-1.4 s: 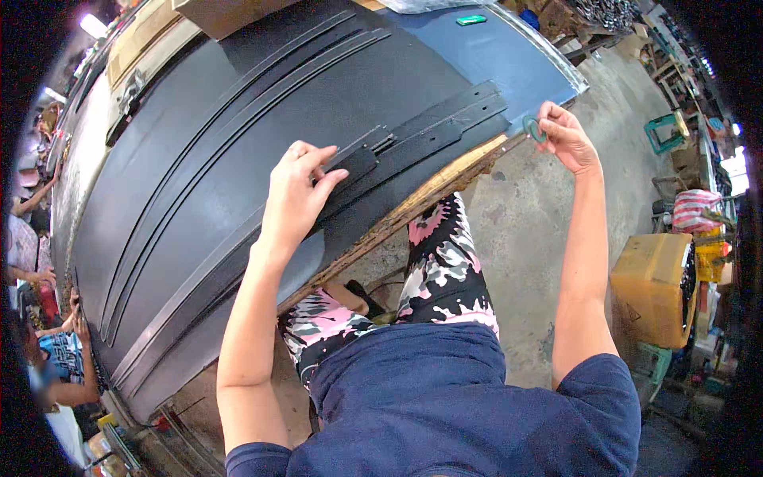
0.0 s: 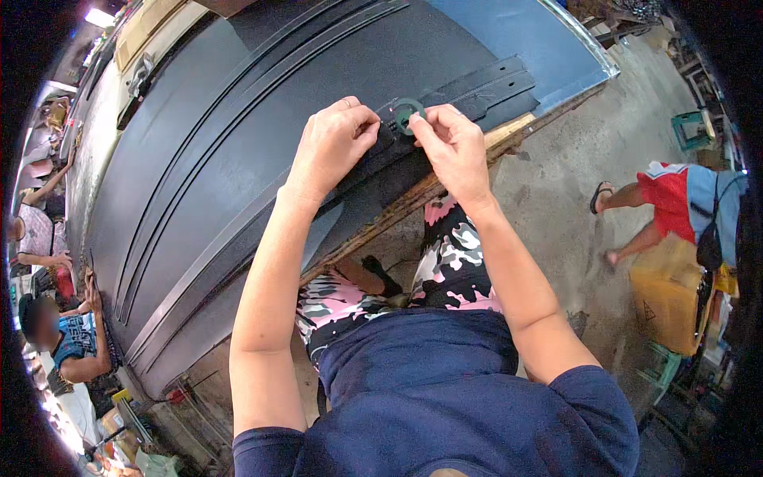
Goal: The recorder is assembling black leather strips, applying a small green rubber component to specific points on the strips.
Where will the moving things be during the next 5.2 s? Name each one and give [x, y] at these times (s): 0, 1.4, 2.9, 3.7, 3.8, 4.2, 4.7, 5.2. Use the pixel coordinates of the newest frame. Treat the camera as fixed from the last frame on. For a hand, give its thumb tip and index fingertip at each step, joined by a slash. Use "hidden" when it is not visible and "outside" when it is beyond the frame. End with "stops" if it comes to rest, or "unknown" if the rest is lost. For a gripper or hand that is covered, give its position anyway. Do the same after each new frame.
small green ring-shaped coil piece: [407, 117] [390, 128] [412, 142] [404, 142] [403, 143] [406, 142] [397, 148] [407, 127]
long black leather strip: [232, 253] [236, 244] [239, 238] [240, 237] [241, 237] [241, 239] [239, 266] [259, 231]
left hand: [377, 127]/[375, 120] [371, 130]/[367, 127] [384, 144]/[387, 132] [379, 145]/[377, 143] [379, 145]/[376, 143] [377, 146]/[374, 143] [367, 171]/[366, 149] [308, 150]/[311, 139]
right hand: [413, 120]/[419, 131] [395, 128]/[411, 135] [420, 149]/[432, 156] [410, 152]/[423, 156] [409, 152]/[423, 156] [412, 152]/[425, 157] [406, 161]/[417, 166] [410, 136]/[414, 144]

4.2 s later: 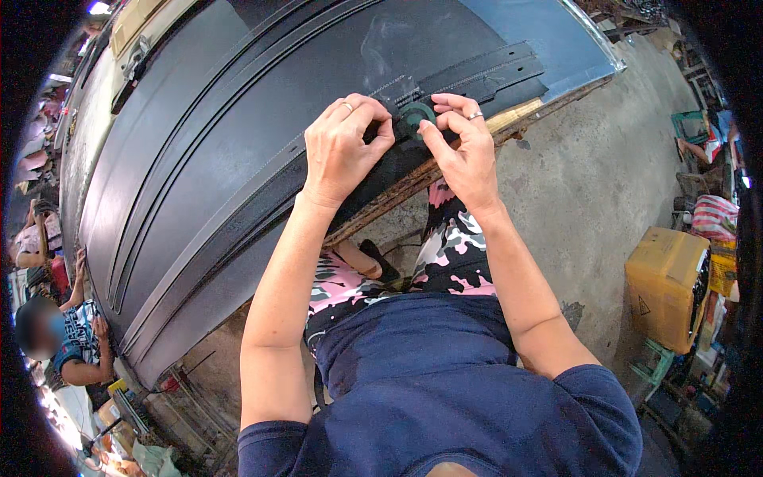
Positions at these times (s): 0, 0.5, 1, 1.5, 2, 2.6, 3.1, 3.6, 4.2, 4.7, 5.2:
small green ring-shaped coil piece: [416, 118] [406, 124] [418, 103] [444, 117] [416, 116] [397, 111] [432, 112] [426, 118] [415, 120] stops
long black leather strip: [238, 217] [236, 245] [258, 207] [209, 242] [229, 221] [219, 249] [221, 259] [225, 258] [225, 238] stops
left hand: [385, 121]/[382, 117] [374, 146]/[373, 123] [313, 123]/[316, 111] [352, 133]/[351, 124] [381, 138]/[384, 125] [369, 132]/[371, 122] [393, 137]/[391, 133] [380, 132]/[381, 126] [366, 135]/[367, 124] stops
right hand: [422, 128]/[435, 134] [415, 138]/[426, 144] [421, 111]/[424, 121] [453, 119]/[447, 125] [424, 115]/[435, 127] [405, 115]/[420, 118] [442, 108]/[450, 117] [432, 117]/[436, 115] [419, 126]/[432, 130] stops

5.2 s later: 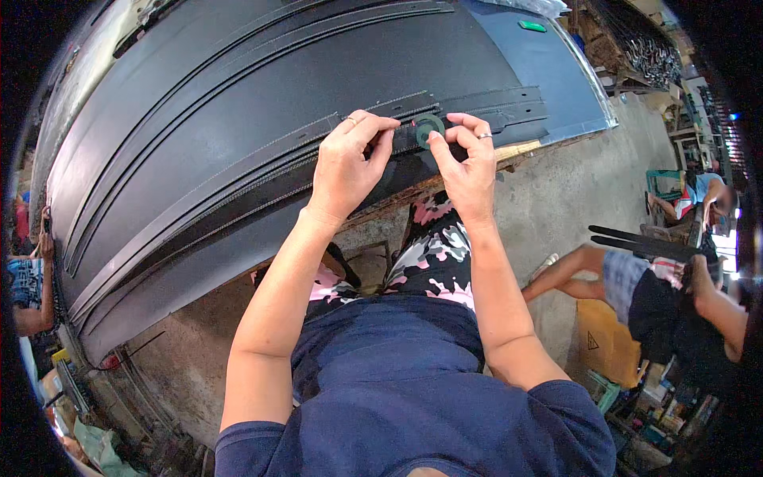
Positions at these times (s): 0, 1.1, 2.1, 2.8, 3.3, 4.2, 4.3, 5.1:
small green ring-shaped coil piece: [428, 130] [434, 129] [431, 132] [461, 149] [460, 148] [432, 149] stops
long black leather strip: [227, 203] [233, 206] [234, 203] [252, 198] [255, 199] [241, 207] stops
left hand: [389, 132]/[394, 124] [391, 133]/[398, 124] [393, 133]/[398, 126] [426, 149]/[428, 135] [416, 148]/[419, 143] [408, 147]/[409, 142] stops
right hand: [432, 138]/[442, 142] [438, 137]/[448, 142] [435, 137]/[445, 143] [465, 153]/[468, 159] [464, 154]/[465, 160] [437, 158]/[446, 163] stops

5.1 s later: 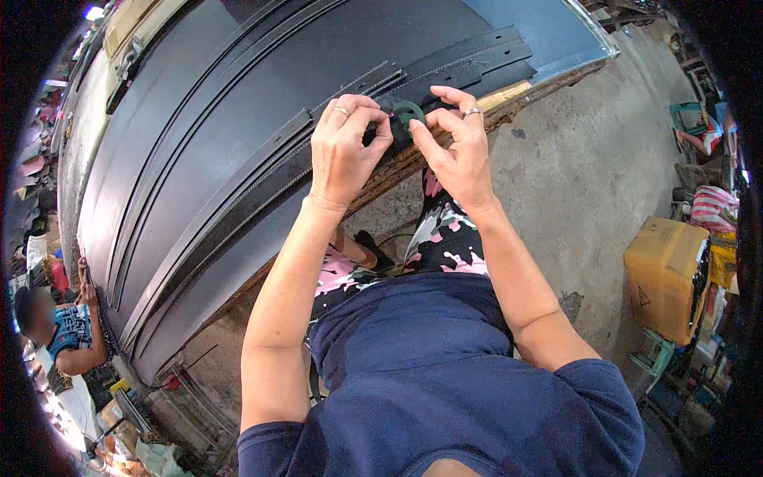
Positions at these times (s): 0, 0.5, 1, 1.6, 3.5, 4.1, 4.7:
small green ring-shaped coil piece: [407, 118] [406, 120] [410, 121] [408, 122] [425, 109] [463, 42] hidden
long black leather strip: [236, 218] [237, 216] [237, 216] [235, 216] [221, 223] [226, 218] [133, 186]
left hand: [384, 122]/[382, 116] [384, 124]/[381, 117] [385, 124]/[381, 117] [382, 123]/[378, 117] [362, 154]/[348, 123] [300, 169]/[290, 135] [84, 295]/[69, 280]
right hand: [414, 130]/[425, 129] [414, 134]/[425, 132] [418, 134]/[427, 132] [417, 135]/[428, 133] [443, 111]/[430, 112] [483, 57]/[455, 42] outside

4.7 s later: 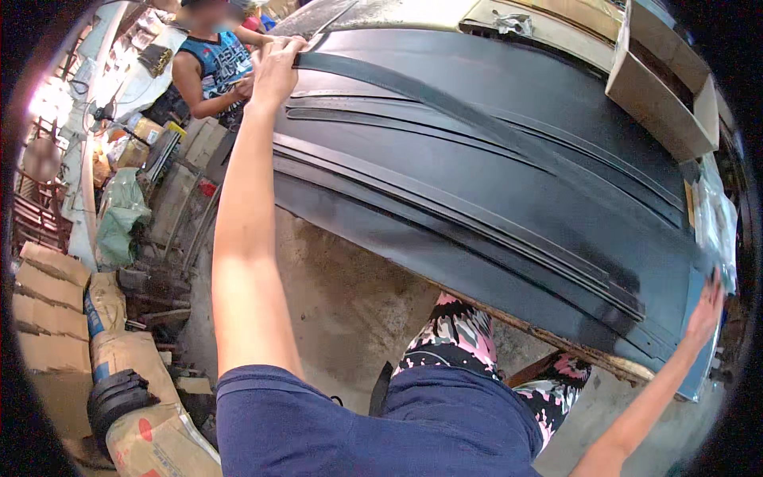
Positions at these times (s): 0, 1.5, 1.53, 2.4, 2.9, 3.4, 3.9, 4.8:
small green ring-shaped coil piece: hidden [675, 388] [674, 387] [605, 312] [610, 313] [609, 318] [604, 311] [600, 306]
long black leather strip: [513, 137] [590, 177] stops
left hand: [300, 72]/[309, 46] [578, 289]/[590, 268] [579, 290]/[590, 269] [582, 289]/[593, 270] [584, 293]/[600, 274] [593, 302]/[599, 298] [588, 294]/[593, 293] [588, 293]/[591, 293]
right hand: [715, 286]/[715, 269] [673, 382]/[675, 378] [675, 384]/[677, 379] [605, 321]/[602, 325] [609, 322]/[606, 326] [609, 324]/[604, 330] [603, 321]/[602, 326] [595, 316]/[596, 323]

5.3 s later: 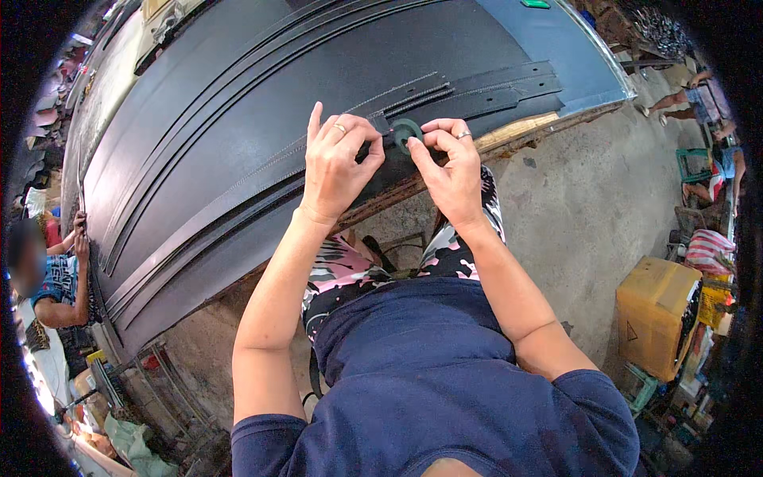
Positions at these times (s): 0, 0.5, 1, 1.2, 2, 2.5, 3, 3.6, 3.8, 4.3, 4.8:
small green ring-shaped coil piece: [405, 135] [426, 108] [410, 108] [402, 111] [400, 114] [407, 110] [408, 108] [397, 114] stops
left hand: [375, 142]/[373, 141] [381, 121]/[379, 103] [376, 113]/[374, 109] [375, 114]/[371, 110] [372, 118]/[372, 112] [363, 112]/[366, 100] [377, 116]/[373, 111] [373, 119]/[372, 112] [372, 119]/[373, 113] [355, 109]/[358, 100] [355, 107]/[359, 97]
right hand: [412, 146]/[422, 150] [431, 113]/[436, 120] [416, 113]/[421, 119] [406, 116]/[416, 122] [405, 118]/[415, 122] [414, 112]/[421, 118] [412, 113]/[420, 119] [403, 119]/[414, 124] [403, 119]/[413, 123] [401, 124]/[412, 130] [401, 124]/[412, 130]

